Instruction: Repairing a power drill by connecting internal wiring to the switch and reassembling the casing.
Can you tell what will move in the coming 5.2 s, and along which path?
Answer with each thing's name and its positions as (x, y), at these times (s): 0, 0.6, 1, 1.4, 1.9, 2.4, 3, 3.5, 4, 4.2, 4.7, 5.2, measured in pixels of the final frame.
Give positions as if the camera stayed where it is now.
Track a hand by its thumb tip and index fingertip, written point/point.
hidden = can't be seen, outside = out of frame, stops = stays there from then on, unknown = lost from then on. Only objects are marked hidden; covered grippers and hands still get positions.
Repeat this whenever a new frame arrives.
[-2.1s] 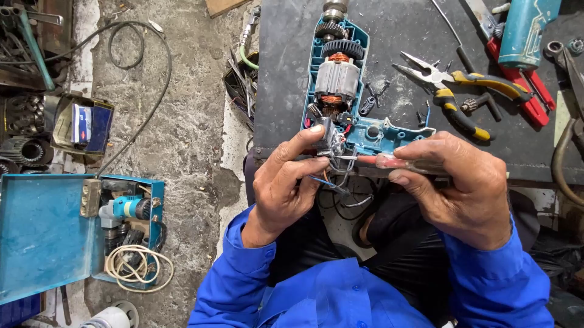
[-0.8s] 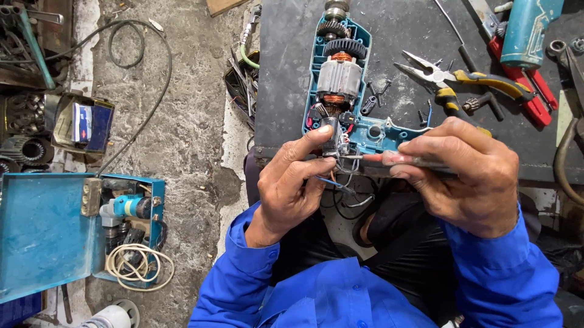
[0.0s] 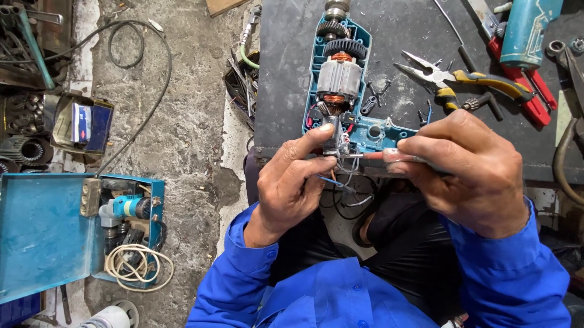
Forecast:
red and clear tester screwdriver: (391, 156) (392, 159) (392, 159) (392, 157) (393, 157) (396, 157) (453, 158) (423, 195) (425, 184) (429, 183) (431, 195) (402, 192)
black drill trigger switch with wires: (334, 137) (335, 136) (337, 136) (336, 135) (337, 134) (340, 134) (345, 134) (358, 138) (365, 139) (373, 136) stops
left hand: (319, 158)/(329, 162) (321, 160)/(330, 161) (326, 161)/(333, 161) (324, 160)/(332, 160) (323, 158)/(333, 160) (329, 160)/(336, 160) (346, 163)/(351, 160) (352, 160)/(369, 153) (355, 152)/(375, 121) (357, 149)/(381, 116) (354, 154)/(361, 134) (358, 150)/(366, 140)
right hand: (392, 160)/(400, 149) (385, 172)/(407, 156) (384, 168)/(400, 152) (383, 167)/(401, 154) (387, 167)/(402, 154) (389, 166)/(408, 153) (449, 169)/(456, 147) (394, 179)/(408, 179) (405, 168)/(411, 161) (420, 169)/(417, 154) (422, 193)/(407, 162) (394, 171)/(390, 155)

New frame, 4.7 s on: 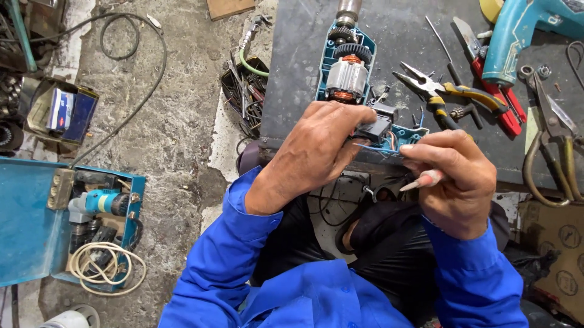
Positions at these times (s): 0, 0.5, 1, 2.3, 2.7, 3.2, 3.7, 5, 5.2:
red and clear tester screwdriver: (429, 179) (401, 178) (408, 171) (430, 158) (396, 151) stops
black drill trigger switch with wires: (377, 122) (379, 123) (379, 120) (338, 124) stops
left hand: (361, 142)/(370, 121) (363, 138)/(373, 127) (366, 132)/(374, 125) (340, 145)/(347, 136) (338, 140)/(336, 133) (334, 138)/(339, 135) stops
right hand: (422, 174)/(407, 151) (394, 160)/(392, 145) (394, 159)/(396, 142) (445, 172)/(427, 160) (409, 159)/(417, 144) (407, 156)/(414, 143) (411, 155)/(416, 145) (407, 155)/(412, 147) (406, 156)/(411, 148)

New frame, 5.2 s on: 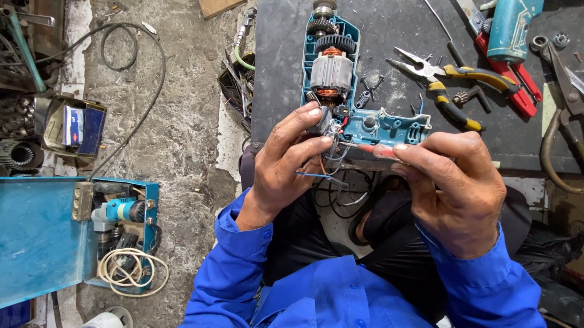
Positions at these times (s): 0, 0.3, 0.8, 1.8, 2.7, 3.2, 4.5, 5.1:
red and clear tester screwdriver: (384, 151) (393, 145) (453, 156) (385, 190) (380, 194) (373, 195) (353, 175) (350, 180)
black drill trigger switch with wires: (326, 127) (327, 124) (341, 126) (365, 120) stops
left hand: (323, 146)/(327, 140) (327, 145)/(332, 136) (348, 139)/(354, 123) (352, 135)/(357, 122) (359, 138)/(355, 131) stops
right hand: (399, 157)/(403, 148) (425, 150)/(398, 145) (473, 166)/(437, 171) (374, 194)/(390, 133) (376, 147)/(388, 146) (371, 152)/(384, 157) (360, 143)/(373, 158) (367, 144)/(373, 152)

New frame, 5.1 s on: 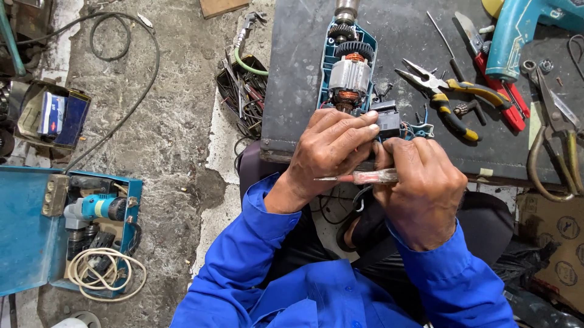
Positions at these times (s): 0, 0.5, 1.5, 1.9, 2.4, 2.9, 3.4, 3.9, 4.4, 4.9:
red and clear tester screwdriver: (365, 178) (374, 170) (440, 169) (429, 170) (410, 178) (414, 163) (453, 167) (415, 188) (399, 168) (399, 166)
black drill trigger switch with wires: (385, 121) (387, 120) (384, 121) (380, 125) (369, 125) (376, 117) stops
left hand: (373, 140)/(375, 131) (373, 174)/(371, 138) (373, 142)/(371, 139) (361, 147)/(364, 145) (360, 146)/(357, 150) (360, 142)/(359, 143) (362, 139)/(360, 142) (363, 139)/(362, 141) (369, 134)/(369, 142) (368, 134)/(368, 142)
right hand: (383, 143)/(389, 152) (375, 145)/(388, 148) (410, 132)/(402, 118) (402, 131)/(398, 118) (387, 137)/(382, 115) (388, 131)/(387, 106) (454, 169)/(448, 160) (423, 195)/(428, 182) (402, 182)/(410, 163) (402, 177)/(410, 159)

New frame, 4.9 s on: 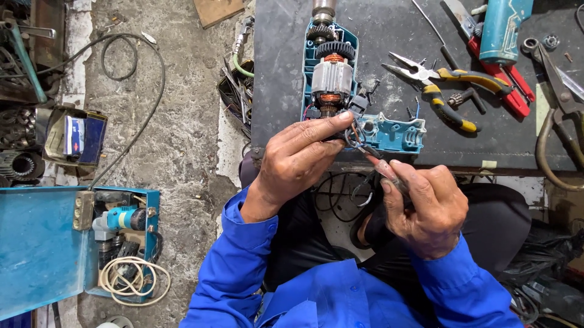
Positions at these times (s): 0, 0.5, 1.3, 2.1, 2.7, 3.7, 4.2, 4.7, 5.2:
right hand: (388, 180)/(394, 160) (388, 182)/(393, 162) (385, 173)/(403, 164) (380, 173)/(402, 158) (383, 168)/(396, 157) (383, 163)/(390, 157) (374, 164)/(390, 155) (382, 160)/(390, 152) (378, 160)/(391, 155)

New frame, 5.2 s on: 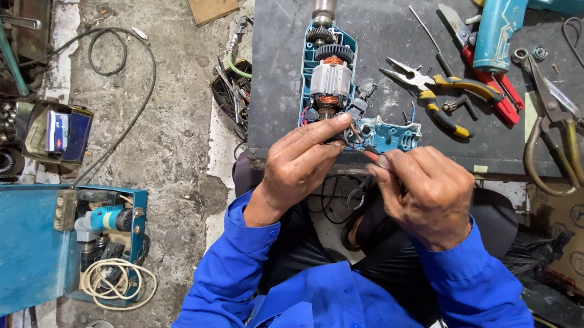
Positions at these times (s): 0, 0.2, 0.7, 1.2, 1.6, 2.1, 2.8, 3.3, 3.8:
left hand: (343, 140)/(347, 148) (342, 140)/(348, 149) (343, 141)/(347, 149) (344, 141)/(346, 149) (340, 140)/(342, 132) (342, 139)/(351, 120) stops

